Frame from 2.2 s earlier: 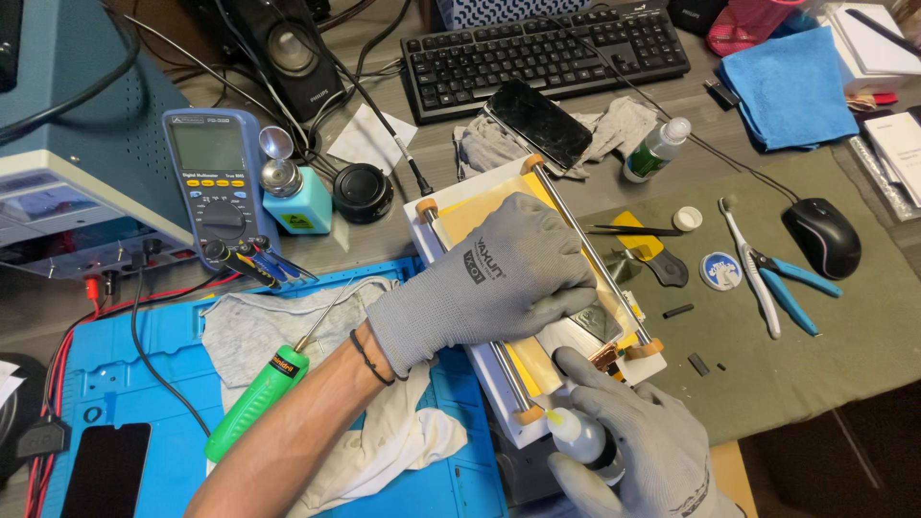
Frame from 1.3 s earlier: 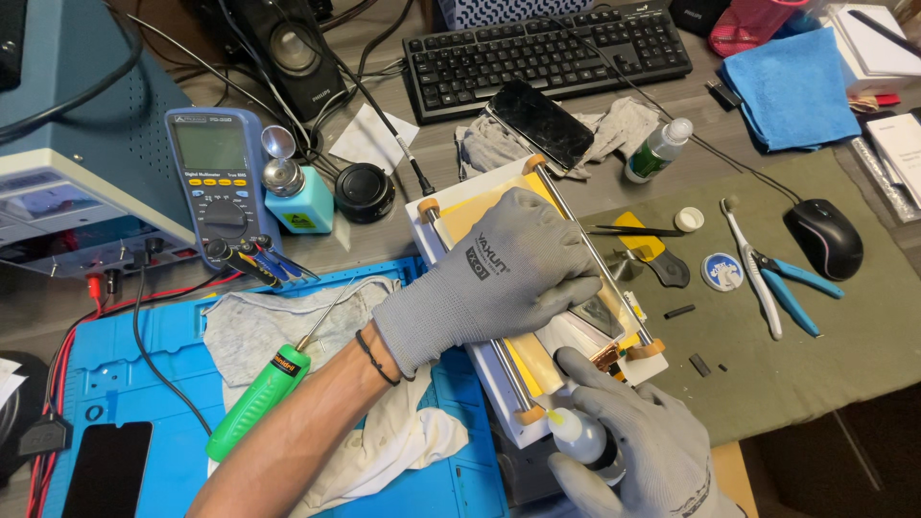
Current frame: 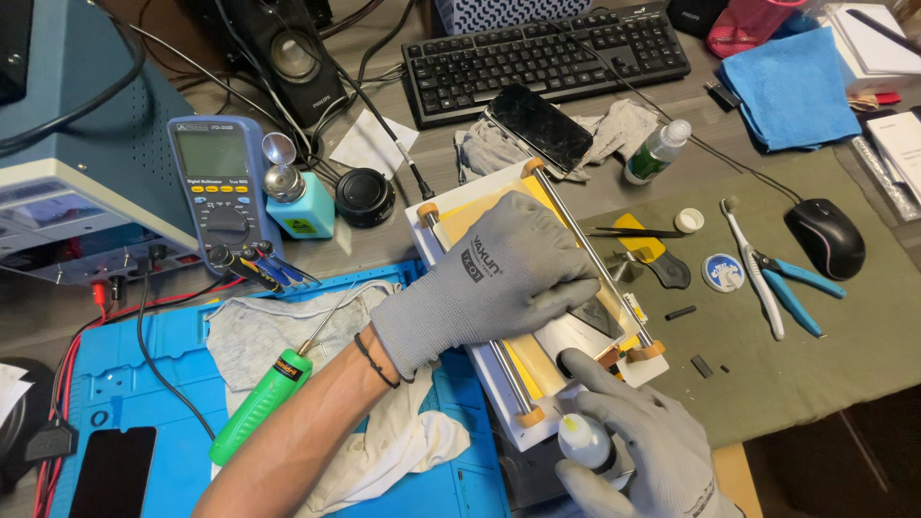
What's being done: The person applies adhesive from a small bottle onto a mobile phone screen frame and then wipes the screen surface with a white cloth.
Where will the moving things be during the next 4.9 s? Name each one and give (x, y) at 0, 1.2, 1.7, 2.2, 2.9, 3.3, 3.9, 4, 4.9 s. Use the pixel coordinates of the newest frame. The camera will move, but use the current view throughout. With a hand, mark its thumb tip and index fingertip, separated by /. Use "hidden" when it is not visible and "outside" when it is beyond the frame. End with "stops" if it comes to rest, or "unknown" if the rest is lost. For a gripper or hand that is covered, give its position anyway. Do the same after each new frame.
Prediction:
small clear squeeze bottle with yellow needle tip: (590, 445) (670, 365) (668, 365) (603, 437) (582, 440) (583, 439) (582, 440) (583, 440) (576, 443)
right hand: (571, 473)/(565, 399) (655, 378)/(683, 348) (650, 377)/(682, 343) (581, 461)/(584, 391) (564, 467)/(558, 397) (558, 466)/(558, 395) (558, 465)/(559, 391) (559, 466)/(559, 394) (549, 466)/(551, 407)

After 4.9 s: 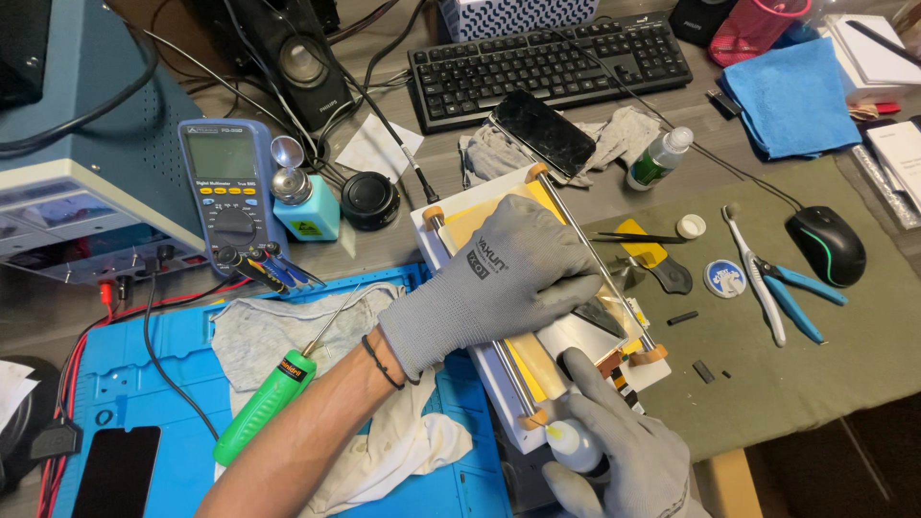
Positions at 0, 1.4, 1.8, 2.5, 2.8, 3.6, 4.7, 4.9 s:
small clear squeeze bottle with yellow needle tip: (577, 448) (707, 366) (731, 403) (602, 460) stops
left hand: (584, 272)/(549, 291) (589, 267)/(548, 291) (585, 265)/(546, 289) (580, 265)/(545, 288) (588, 264)/(552, 286) (595, 261)/(572, 276) (568, 250)/(572, 271) (568, 250)/(569, 269)
right hand: (550, 471)/(553, 411) (696, 374)/(732, 343) (692, 409)/(725, 366) (573, 470)/(596, 420) (566, 476)/(592, 419) stops

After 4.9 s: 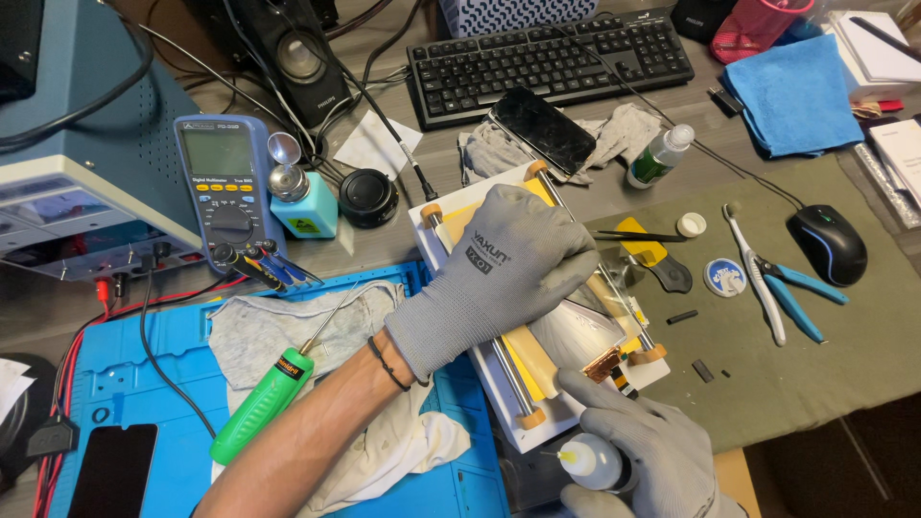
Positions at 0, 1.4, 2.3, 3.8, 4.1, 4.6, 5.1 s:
small clear squeeze bottle with yellow needle tip: (594, 462) (596, 461) (597, 461) (691, 340) (680, 331) (707, 359) (590, 439)
right hand: (559, 477)/(589, 416) (563, 481)/(591, 419) (564, 477)/(591, 419) (682, 327)/(711, 326) (678, 323)/(701, 314) (673, 362)/(724, 328) (576, 468)/(572, 394)

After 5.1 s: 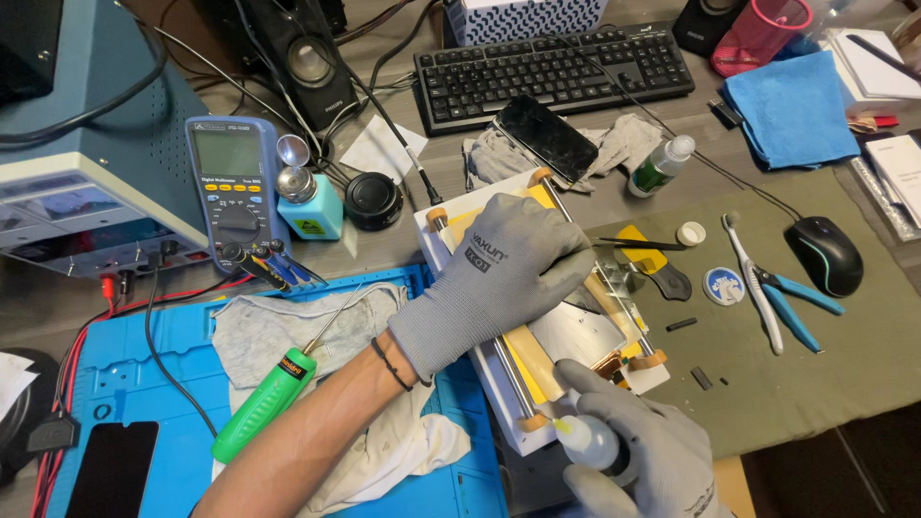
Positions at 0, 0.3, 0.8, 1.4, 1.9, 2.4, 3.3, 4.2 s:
small clear squeeze bottle with yellow needle tip: (591, 443) (589, 445) (588, 444) (588, 444) (589, 443) (589, 443) (589, 444) (558, 452)
left hand: (578, 246)/(564, 270) (581, 244)/(569, 263) (573, 237)/(547, 261) (576, 229)/(560, 246) (576, 226)/(558, 245) (563, 222)/(546, 253) (560, 200)/(536, 224) (548, 194)/(576, 194)
right hand: (577, 472)/(575, 398) (571, 476)/(569, 397) (570, 476)/(568, 400) (573, 477)/(567, 399) (568, 476)/(567, 399) (569, 476)/(569, 398) (567, 474)/(569, 401) (540, 473)/(554, 402)

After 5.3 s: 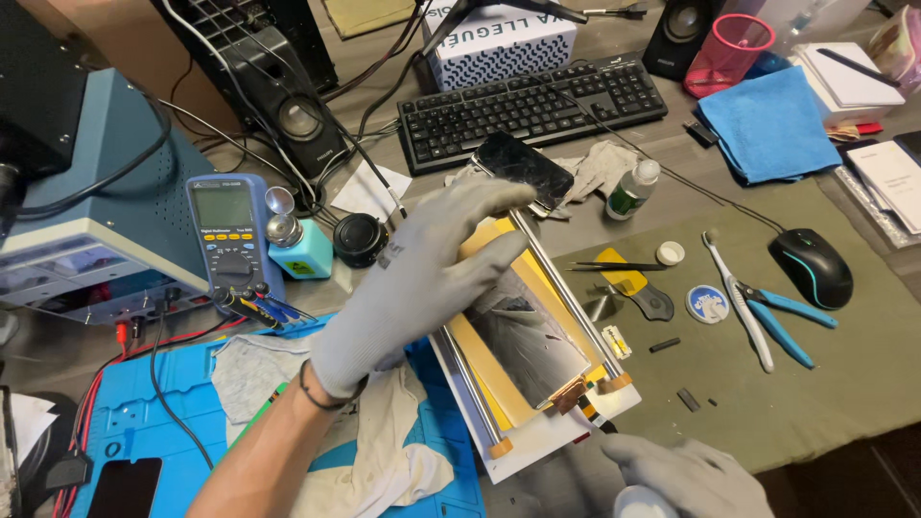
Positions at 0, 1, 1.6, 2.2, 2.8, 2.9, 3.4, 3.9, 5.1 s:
small clear squeeze bottle with yellow needle tip: (643, 505) (668, 388) (630, 351) (624, 346) (668, 390) (609, 412) (535, 439) (533, 436) (543, 434)
left hand: (523, 234)/(534, 197) (488, 297)/(508, 306) (485, 290)/(503, 300) (482, 292)/(472, 308) (493, 304)/(520, 310) (494, 308)/(523, 309) (503, 304)/(526, 317) (508, 290)/(512, 306) (503, 275)/(476, 306)
right hand: (607, 517)/(605, 456) (636, 399)/(674, 350) (599, 342)/(627, 317) (594, 341)/(620, 313) (635, 418)/(653, 347) (585, 435)/(575, 373) (535, 443)/(526, 403) (532, 440)/(527, 396) (544, 452)/(526, 402)

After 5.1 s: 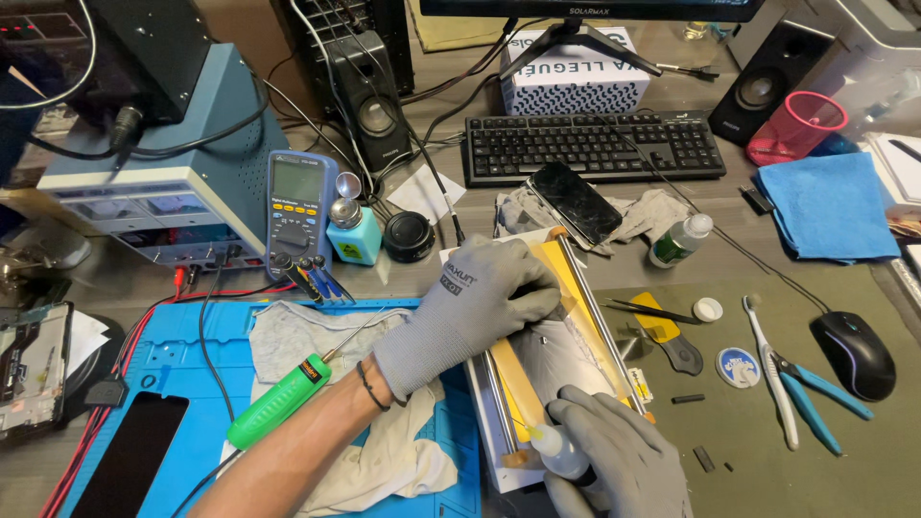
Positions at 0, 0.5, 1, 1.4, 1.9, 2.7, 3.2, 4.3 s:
small clear squeeze bottle with yellow needle tip: (561, 453) (569, 449) (613, 448) (652, 344) (634, 335) (609, 391) stops
left hand: (553, 291)/(523, 315) (561, 292)/(544, 302) (532, 286)/(544, 294) (546, 289)/(548, 299) (539, 288)/(543, 300) (554, 290)/(549, 295) (559, 289)/(550, 298) (543, 287)/(537, 307)
right hand: (559, 472)/(551, 418) (563, 468)/(553, 406) (593, 465)/(591, 393) (676, 340)/(643, 328) (644, 329)/(636, 312) (604, 419)/(610, 355) (601, 414)/(608, 356) (599, 412)/(608, 355)

